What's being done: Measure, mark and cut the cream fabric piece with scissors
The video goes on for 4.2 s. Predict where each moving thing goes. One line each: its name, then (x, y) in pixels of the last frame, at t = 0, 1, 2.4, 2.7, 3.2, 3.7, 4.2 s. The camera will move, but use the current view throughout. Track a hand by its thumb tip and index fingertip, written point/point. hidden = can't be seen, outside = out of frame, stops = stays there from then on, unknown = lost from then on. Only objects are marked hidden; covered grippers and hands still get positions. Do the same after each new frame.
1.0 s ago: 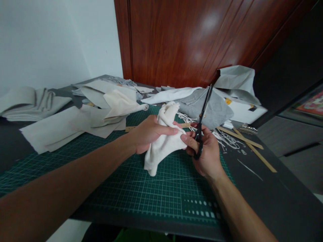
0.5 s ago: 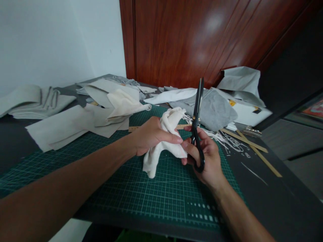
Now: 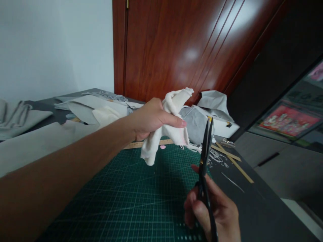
cream fabric piece: (168, 128) (158, 109) (168, 115) stops
black scissors: (203, 165) (175, 138) (176, 145) (178, 144) stops
left hand: (189, 129)/(182, 123) (171, 106)/(164, 102) (182, 114)/(176, 108) (182, 115)/(178, 109) stops
right hand: (190, 200)/(194, 168) (169, 158)/(167, 146) (165, 168)/(168, 152) (167, 169)/(169, 152) (170, 172)/(171, 152) (171, 172)/(170, 155) (171, 172)/(171, 155)

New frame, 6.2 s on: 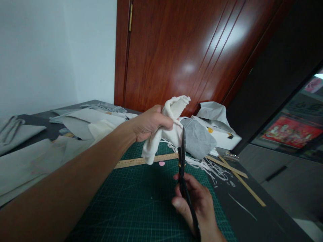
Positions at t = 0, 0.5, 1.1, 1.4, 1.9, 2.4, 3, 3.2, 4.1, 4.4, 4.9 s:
cream fabric piece: (168, 132) (168, 131) (168, 130) (168, 129) (171, 128) (171, 128) (170, 128) (170, 128) (169, 128) (169, 127) (166, 124)
left hand: (175, 131)/(177, 123) (186, 127)/(182, 119) (187, 126)/(183, 120) (188, 126)/(183, 117) (189, 127)/(182, 119) (189, 126)/(181, 119) (187, 126)/(183, 118) (188, 126)/(183, 118) (189, 122)/(182, 117) (189, 122)/(182, 117) (184, 120)/(183, 117)

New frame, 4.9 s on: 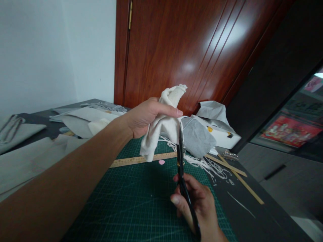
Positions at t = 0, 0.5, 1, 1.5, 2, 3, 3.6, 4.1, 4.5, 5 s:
left hand: (183, 118)/(182, 115) (181, 120)/(180, 113) (180, 120)/(185, 113) (185, 120)/(184, 109) (184, 116)/(180, 110) (184, 121)/(179, 109) (185, 119)/(179, 110) (186, 120)/(179, 109) (185, 120)/(179, 109) (186, 122)/(182, 115)

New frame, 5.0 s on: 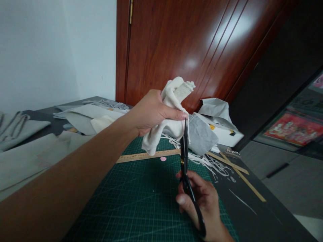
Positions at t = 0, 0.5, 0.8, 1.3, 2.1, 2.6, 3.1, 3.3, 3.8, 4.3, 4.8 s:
left hand: (189, 119)/(185, 111) (190, 120)/(185, 110) (191, 120)/(185, 110) (191, 119)/(185, 110) (190, 120)/(185, 110) (183, 115)/(185, 109) (188, 116)/(184, 107) stops

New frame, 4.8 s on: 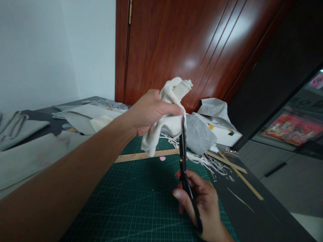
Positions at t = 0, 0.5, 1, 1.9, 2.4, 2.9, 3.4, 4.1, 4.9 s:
left hand: (185, 115)/(182, 108) (185, 116)/(181, 108) (185, 116)/(182, 109) (180, 123)/(187, 114) (179, 119)/(185, 108) (181, 118)/(191, 104) (187, 111)/(183, 106) (188, 121)/(188, 112) (188, 118)/(185, 111)
right hand: (171, 190)/(174, 181) (169, 190)/(174, 181) (169, 190)/(174, 179) (171, 189)/(174, 178) (172, 189)/(175, 178) (172, 192)/(175, 179) (171, 194)/(173, 181) (172, 195)/(174, 180) (173, 197)/(176, 179)

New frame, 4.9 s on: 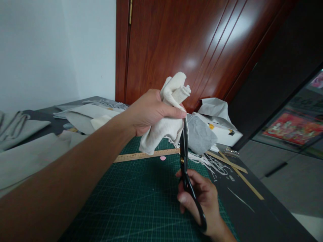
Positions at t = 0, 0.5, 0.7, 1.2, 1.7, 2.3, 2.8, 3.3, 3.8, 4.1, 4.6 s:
left hand: (188, 117)/(186, 110) (189, 118)/(184, 107) (190, 118)/(183, 106) (190, 116)/(183, 106) (190, 112)/(181, 105) (192, 115)/(186, 107) (193, 116)/(187, 107) (194, 116)/(188, 108) (192, 118)/(186, 106) stops
right hand: (174, 197)/(176, 179) (175, 198)/(177, 180) (176, 199)/(177, 180) (176, 202)/(177, 179) (176, 200)/(177, 179) (174, 197)/(177, 178) (173, 196)/(177, 179) (172, 194)/(176, 179) (170, 194)/(176, 179) (170, 193)/(177, 180) (170, 191)/(176, 180)

